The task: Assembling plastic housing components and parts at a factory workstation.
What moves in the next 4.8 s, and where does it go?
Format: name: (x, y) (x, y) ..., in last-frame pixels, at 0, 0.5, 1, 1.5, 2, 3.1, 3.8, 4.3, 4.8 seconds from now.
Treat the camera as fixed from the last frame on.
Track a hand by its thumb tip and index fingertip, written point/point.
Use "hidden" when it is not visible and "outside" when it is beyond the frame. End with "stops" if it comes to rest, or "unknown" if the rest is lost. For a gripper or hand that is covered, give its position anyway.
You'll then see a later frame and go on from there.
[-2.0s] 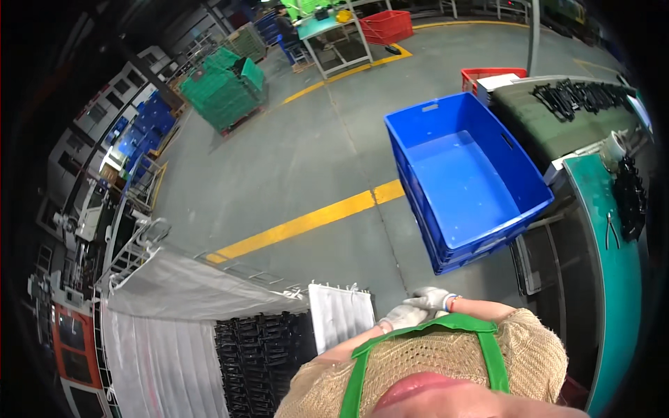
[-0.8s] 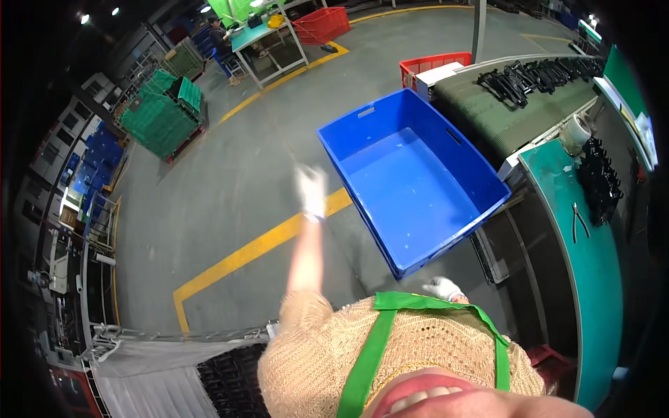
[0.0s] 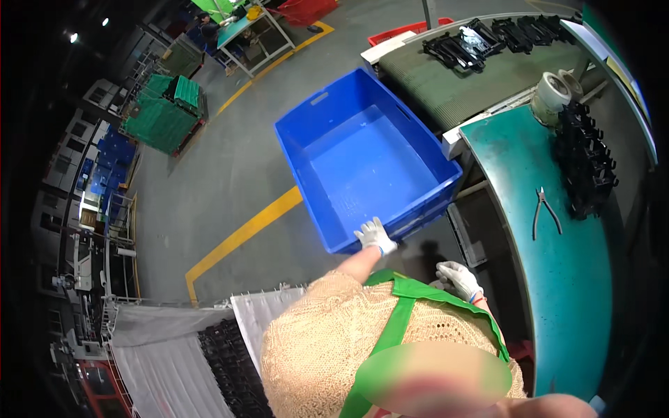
metal cutting pliers: (544, 210) (544, 210) (544, 210) (544, 210) (544, 210) (548, 244) (563, 241) (578, 211) (584, 229)
black plastic housing: hidden (454, 56) (454, 56) (447, 60) (495, 119) (538, 212) (536, 207) (558, 194) (562, 196)
black plastic housing: hidden hidden hidden (476, 46) (491, 97) (517, 133) stops
left hand: (395, 245)/(372, 217) (396, 238)/(377, 213) (422, 103)/(426, 103) (448, 60)/(443, 62) (465, 107)/(467, 110) (531, 189)/(523, 178) (530, 189)/(524, 183) (549, 204)/(549, 181) (551, 216)/(554, 191)
right hand: (441, 267)/(437, 267) (483, 244)/(478, 236) (504, 183)/(501, 177) (520, 196)/(518, 195) (568, 276)/(584, 270) (545, 263)/(556, 244) (559, 256)/(562, 247) (571, 225)/(585, 215) (574, 238)/(584, 237)

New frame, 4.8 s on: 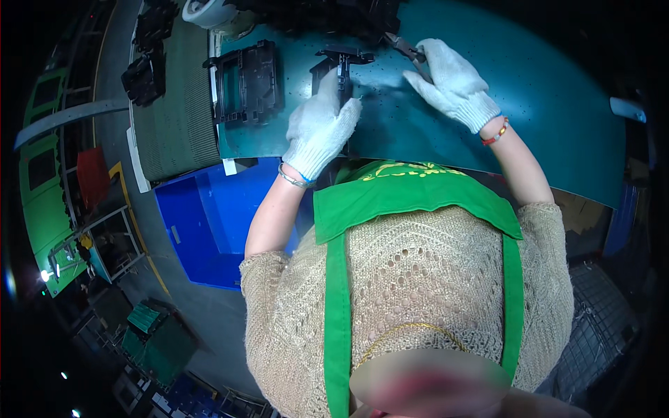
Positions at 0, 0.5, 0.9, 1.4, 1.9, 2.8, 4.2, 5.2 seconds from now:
metal cutting pliers: (409, 51) (393, 65) (428, 114) (430, 103) (420, 134) (511, 107) (307, 113) (276, 112)
black plastic housing: (337, 89) (346, 91) (354, 98) (356, 98) (389, 93) (493, 63) hidden hidden
black plastic housing: (247, 84) (247, 84) (247, 84) (247, 84) (247, 84) (338, 95) hidden hidden
black plastic housing: (144, 79) (144, 79) (144, 79) (144, 79) (144, 79) (144, 79) (144, 79) (151, 95)
left hand: (359, 104)/(332, 72) (367, 106)/(345, 70) (392, 115)/(372, 85) (397, 114)/(379, 84) (386, 86)/(377, 81) (313, 113)/(317, 59) (177, 91)/(162, 91) (165, 67)/(153, 69)
right hand: (410, 73)/(420, 52) (393, 84)/(403, 67) (421, 129)/(417, 132) (413, 124)/(415, 121) (412, 148)/(408, 123) (486, 114)/(492, 94) (324, 117)/(301, 109) (291, 112)/(279, 111)

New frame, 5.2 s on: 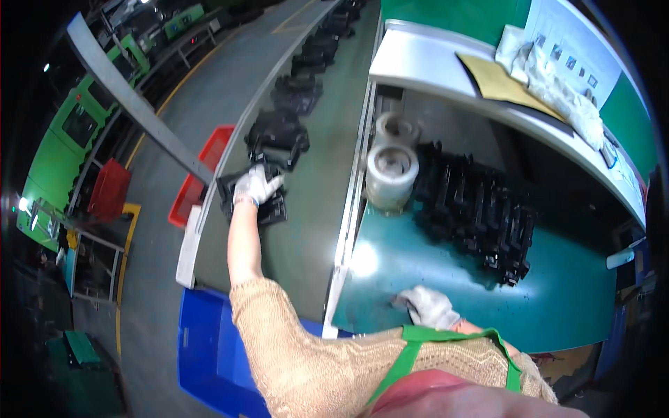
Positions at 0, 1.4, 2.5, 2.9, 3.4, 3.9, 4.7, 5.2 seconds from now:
metal cutting pliers: (402, 302) (498, 287) (497, 301) (499, 307) (500, 313) (505, 305) (498, 299) (489, 311)
black plastic housing: (252, 196) (455, 306) (448, 321) (453, 323) (459, 324) (435, 298) (450, 302) (457, 299)
black plastic housing: (277, 138) (391, 274) (411, 279) stops
left hand: (283, 179)/(264, 168) (405, 259)/(396, 251) (434, 300)/(451, 288) (439, 303)/(461, 293) (443, 305)/(469, 298) (416, 299)/(411, 286) (425, 309)/(425, 302) (432, 306)/(431, 297)
right hand: (410, 304)/(400, 300) (485, 291)/(492, 284) (499, 316)/(494, 293) (507, 322)/(497, 305) (509, 318)/(500, 309) (501, 311)/(507, 297) (490, 307)/(496, 292) (483, 317)/(490, 301)

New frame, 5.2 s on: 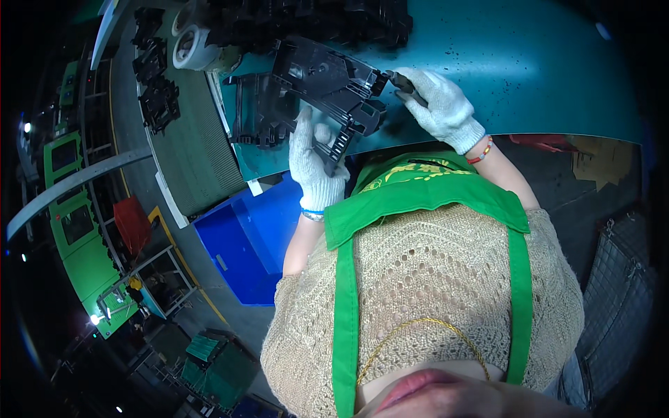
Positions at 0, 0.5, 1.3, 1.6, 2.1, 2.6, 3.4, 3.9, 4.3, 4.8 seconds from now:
metal cutting pliers: (405, 86) (371, 151) (540, 94) (533, 65) (457, 27) (407, 68) (258, 106) (266, 100) (261, 104) (255, 100)
black plastic housing: (328, 92) (357, 107) (484, 71) (500, 35) outside outside outside outside outside hidden
black plastic housing: (257, 109) (257, 109) (298, 114) (425, 45) outside outside outside outside outside hidden
black plastic housing: hidden hidden (161, 109) (161, 109) (161, 109) (161, 109) (161, 109) (173, 116) (144, 137) (150, 140)
black plastic housing: hidden hidden (151, 66) (151, 66) (151, 66) (151, 66) (151, 66) (151, 66) (159, 105) (184, 118)
left hand: (300, 117)/(306, 106) (345, 118)/(344, 113) (276, 137)/(278, 93) (412, 55)/(425, 26) outside (285, 98)/(293, 108) (169, 127)/(172, 130) (183, 117)/(176, 119) (143, 120)/(146, 107) (165, 148)/(174, 140)
right hand: (400, 96)/(397, 72) (386, 159)/(362, 136) (518, 120)/(516, 94) (506, 74)/(513, 56) (442, 37)/(443, 11) (411, 79)/(395, 62) (262, 102)/(257, 99) (275, 94)/(267, 95) (271, 101)/(259, 98) (267, 98)/(254, 97)

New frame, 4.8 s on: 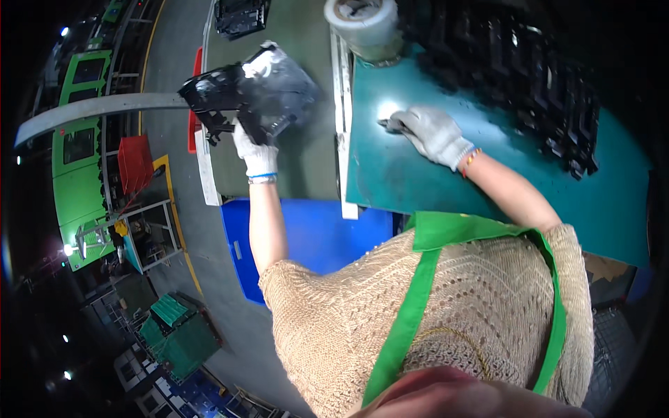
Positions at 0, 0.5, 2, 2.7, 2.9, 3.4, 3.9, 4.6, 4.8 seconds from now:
metal cutting pliers: (392, 124) (449, 138) (489, 168) (500, 151) (513, 129) (491, 126) (520, 157) (508, 180) (539, 218)
black plastic housing: (217, 99) (367, 165) (462, 164) (464, 163) (474, 169) (477, 161) (474, 166) (479, 167) (476, 175)
black plastic housing: (274, 92) (433, 159) (616, 199) stops
left hand: (234, 118)/(249, 113) (372, 194)/(395, 170) (434, 161)/(424, 133) (447, 160)/(440, 142) (468, 165)/(463, 140) (483, 178)/(461, 137) (494, 185)/(480, 144) (503, 184)/(494, 148) (488, 198)/(488, 158)
right hand: (406, 130)/(394, 122) (454, 166)/(458, 153) (505, 188)/(508, 170) (513, 176)/(514, 159) (522, 162)/(531, 144) (510, 154)/(517, 133) (518, 175)/(520, 175) (512, 199)/(509, 191) (546, 254)/(544, 238)

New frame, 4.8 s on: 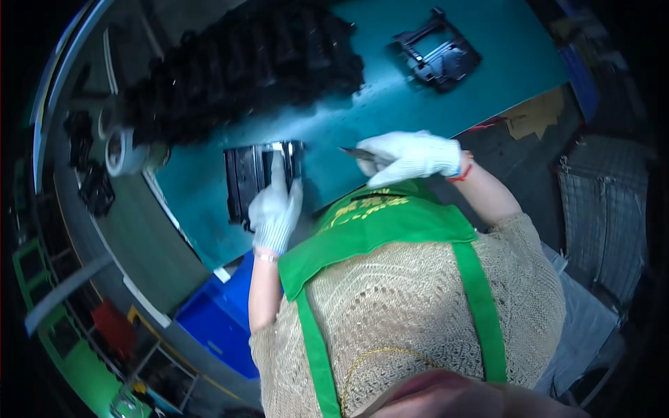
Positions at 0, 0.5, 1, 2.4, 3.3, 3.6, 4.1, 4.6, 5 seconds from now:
metal cutting pliers: (363, 155) (403, 45) (440, 67) (264, 160) (270, 159) stops
black plastic housing: (261, 180) (401, 99) (369, 31) hidden hidden hidden hidden hidden hidden
black plastic housing: (437, 52) (454, 43) (417, 31) hidden hidden hidden hidden hidden hidden
row of stacked black housings: (246, 75) (246, 75) (246, 75) (246, 75) (271, 56) (273, 60) (268, 61) (260, 65) (278, 58)
left hand: (297, 184)/(273, 154) (411, 141)/(387, 73) (382, 25)/(374, 12) (260, 56)/(218, 58) (265, 68)/(219, 58) (264, 73)/(219, 57) (263, 67)/(223, 43) (172, 77)/(152, 85) (196, 71)/(186, 74)
right hand: (373, 186)/(369, 170) (414, 55)/(418, 40) (421, 74)/(427, 57) (284, 186)/(292, 155) (309, 33)/(332, 19) (313, 28)/(327, 23) (317, 22)/(333, 24) (313, 24)/(339, 21) (332, 15)/(347, 23)

